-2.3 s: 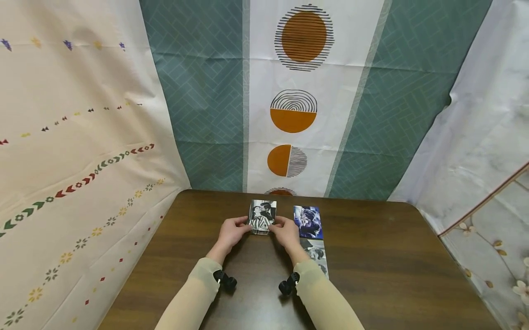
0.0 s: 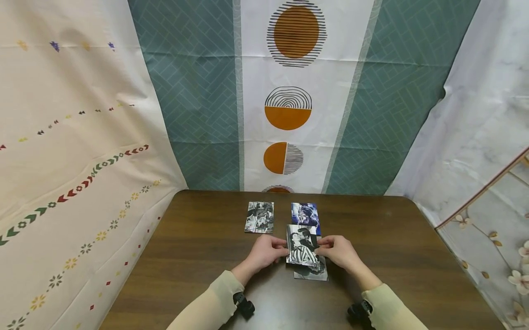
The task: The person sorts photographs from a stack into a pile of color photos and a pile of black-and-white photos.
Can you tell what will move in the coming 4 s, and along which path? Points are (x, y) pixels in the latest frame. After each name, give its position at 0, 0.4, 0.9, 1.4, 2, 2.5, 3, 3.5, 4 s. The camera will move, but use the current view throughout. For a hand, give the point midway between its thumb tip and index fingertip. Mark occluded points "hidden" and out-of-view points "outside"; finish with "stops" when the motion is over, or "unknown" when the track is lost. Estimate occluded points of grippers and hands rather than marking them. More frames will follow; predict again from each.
black-and-white photo of a couple with striped shirt: (302, 245) (313, 254) (317, 258) (317, 256) (318, 252) (313, 251) (308, 243) stops
left hand: (286, 249) (291, 257) (293, 261) (292, 261) (292, 262) (292, 261) (287, 253) (270, 240) (251, 233)
right hand: (314, 249) (321, 257) (323, 259) (323, 259) (323, 259) (323, 258) (320, 249) (307, 240) (284, 231)

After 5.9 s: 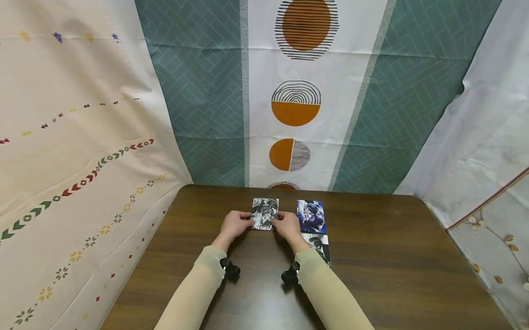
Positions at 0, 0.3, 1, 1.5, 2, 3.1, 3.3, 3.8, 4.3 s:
black-and-white photo of a busy scene: (264, 214) (264, 213) (264, 212) (264, 213) (267, 215) (279, 226) (282, 227) (291, 231) (301, 236)
left hand: (251, 219) (251, 218) (250, 217) (250, 218) (252, 218) (264, 227) (267, 228) (275, 231) (284, 237)
right hand: (272, 216) (272, 216) (272, 214) (273, 215) (276, 217) (292, 227) (295, 228) (303, 231) (312, 236)

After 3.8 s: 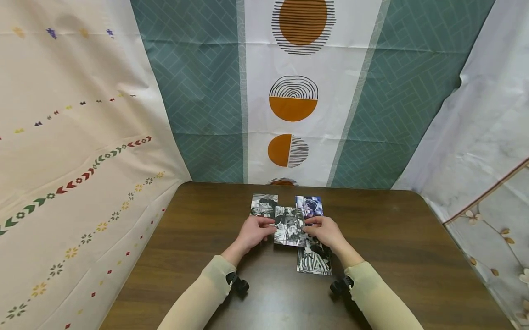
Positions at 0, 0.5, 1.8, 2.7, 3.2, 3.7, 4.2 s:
black-and-white photo of a busy scene: (289, 226) (299, 231) (315, 248) stops
left hand: (274, 227) (283, 233) (297, 250) stops
right hand: (302, 226) (311, 232) (328, 247) stops

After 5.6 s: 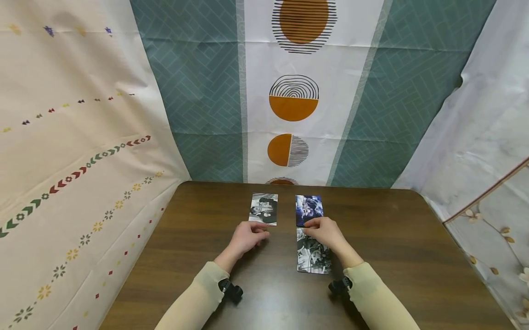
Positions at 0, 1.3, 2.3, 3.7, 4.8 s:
black-and-white portrait photo: (264, 209) (264, 209) (263, 209) (268, 209) (300, 230)
left hand: (266, 232) (248, 215) (249, 216) (254, 215) (284, 237)
right hand: (301, 230) (273, 214) (271, 214) (279, 214) (312, 232)

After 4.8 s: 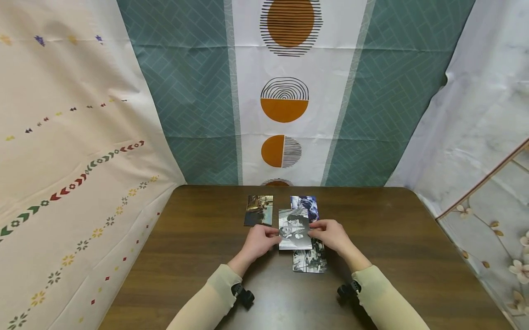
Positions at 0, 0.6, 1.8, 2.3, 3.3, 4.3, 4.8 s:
black-and-white portrait photo: (294, 229) (312, 239) (311, 246) (309, 246) (308, 240) stops
left hand: (279, 237) (291, 247) (293, 257) (292, 256) (278, 242) (243, 215) (244, 214)
right hand: (306, 231) (321, 243) (324, 250) (324, 251) (307, 234) (271, 214) (266, 214)

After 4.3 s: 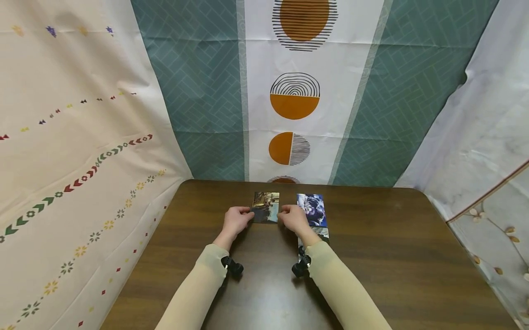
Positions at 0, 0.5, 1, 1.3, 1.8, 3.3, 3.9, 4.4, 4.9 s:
brown and teal color photo: (265, 207) (266, 207) (265, 206) (265, 202) (272, 203) (313, 206) stops
left hand: (249, 211) (251, 211) (249, 210) (249, 207) (257, 208) (298, 213) stops
right hand: (277, 211) (273, 211) (273, 210) (274, 207) (281, 206) (324, 212) stops

